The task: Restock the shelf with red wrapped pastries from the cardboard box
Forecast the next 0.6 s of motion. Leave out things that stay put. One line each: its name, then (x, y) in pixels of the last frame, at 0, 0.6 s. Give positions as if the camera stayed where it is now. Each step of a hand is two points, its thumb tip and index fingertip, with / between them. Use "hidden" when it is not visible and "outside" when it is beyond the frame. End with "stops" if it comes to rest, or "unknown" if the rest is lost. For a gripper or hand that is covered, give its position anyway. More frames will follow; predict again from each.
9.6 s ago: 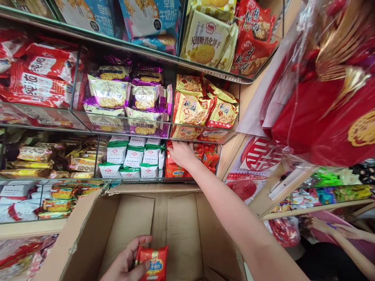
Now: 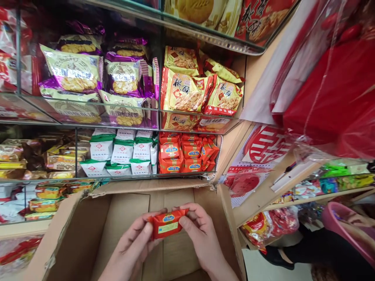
left hand: (150, 216)/(160, 209) (163, 233)/(154, 204)
right hand: (180, 216)/(179, 210) (177, 232)/(176, 214)

